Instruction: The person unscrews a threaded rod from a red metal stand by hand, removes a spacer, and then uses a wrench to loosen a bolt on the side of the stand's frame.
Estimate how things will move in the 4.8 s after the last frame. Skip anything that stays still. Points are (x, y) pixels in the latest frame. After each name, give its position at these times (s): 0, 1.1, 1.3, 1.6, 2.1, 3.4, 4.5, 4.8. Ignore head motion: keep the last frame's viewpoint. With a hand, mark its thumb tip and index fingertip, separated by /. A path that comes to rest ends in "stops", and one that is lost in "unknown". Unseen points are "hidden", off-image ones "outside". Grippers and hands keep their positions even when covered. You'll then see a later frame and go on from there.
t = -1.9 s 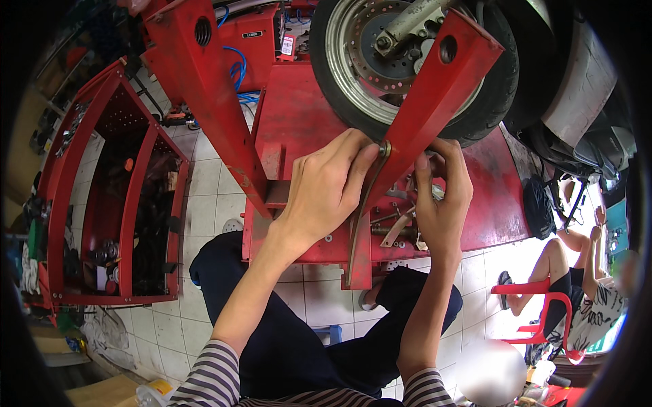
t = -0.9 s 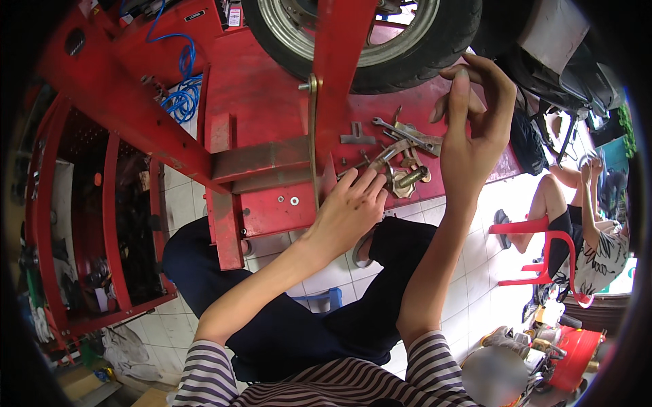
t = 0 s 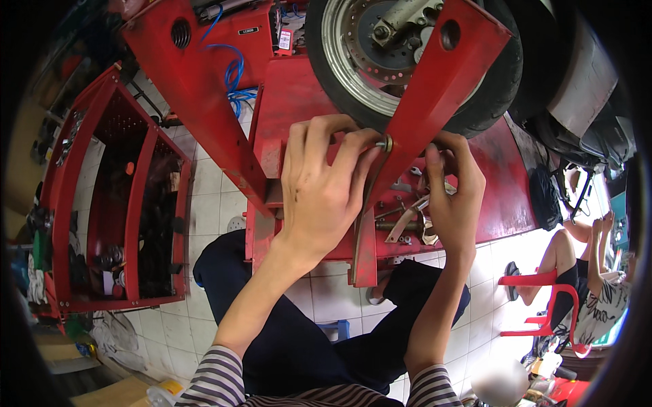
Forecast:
small metal washer: (388, 143) (387, 143) (387, 143) (387, 143) (386, 143) (374, 143) (404, 213) (435, 215)
left hand: (366, 149)/(368, 133) (364, 150)/(369, 132) (368, 150)/(367, 130) (362, 152)/(366, 131) (361, 152)/(365, 131) (361, 156)/(361, 134) (385, 228)/(404, 208) (367, 234)/(387, 180)
right hand: (425, 150)/(426, 140) (426, 147)/(425, 137) (425, 147)/(425, 137) (426, 147)/(429, 136) (427, 147)/(428, 135) (419, 152)/(421, 139) (406, 223)/(413, 198) (442, 226)/(453, 201)

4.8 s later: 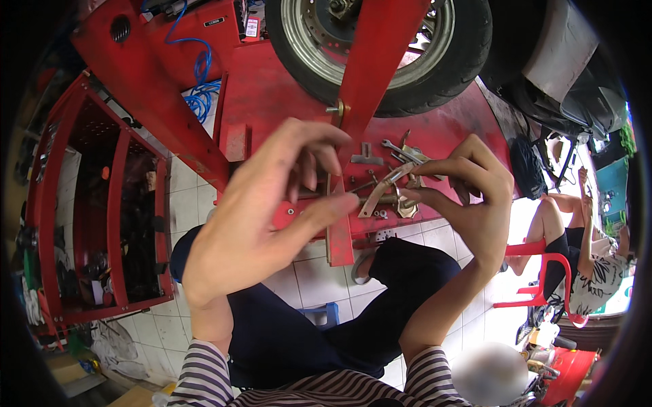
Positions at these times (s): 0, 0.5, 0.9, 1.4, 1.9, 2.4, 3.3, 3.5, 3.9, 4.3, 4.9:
long flat brass-colored metal bar: (329, 181) (329, 181) (329, 181) (329, 181) (322, 193) (322, 202) (329, 204) (326, 207) (327, 213) (327, 210) (316, 203)
long silver bolt: (332, 110) (332, 110) (332, 110) (332, 110) hidden hidden (338, 110) (339, 108) (338, 107) (339, 107) (376, 105)
left hand: (327, 206)/(343, 147) (268, 128)/(258, 82) (287, 113)/(283, 93) (333, 128)/(323, 110) (336, 135)/(327, 120) (336, 137)/(327, 124) (332, 134)/(322, 131) (332, 131)/(324, 132) (332, 130)/(325, 131) (331, 131)/(324, 131) (317, 123)/(309, 122)
right hand: (413, 194)/(422, 167) (390, 224)/(387, 208) (396, 192)/(396, 178) (394, 108)/(383, 112) (376, 111)/(363, 102) (379, 106)/(365, 99) (374, 105)/(365, 106) (377, 104)/(364, 110) (378, 103)/(362, 106) (378, 101)/(364, 105) (382, 99)/(371, 107)

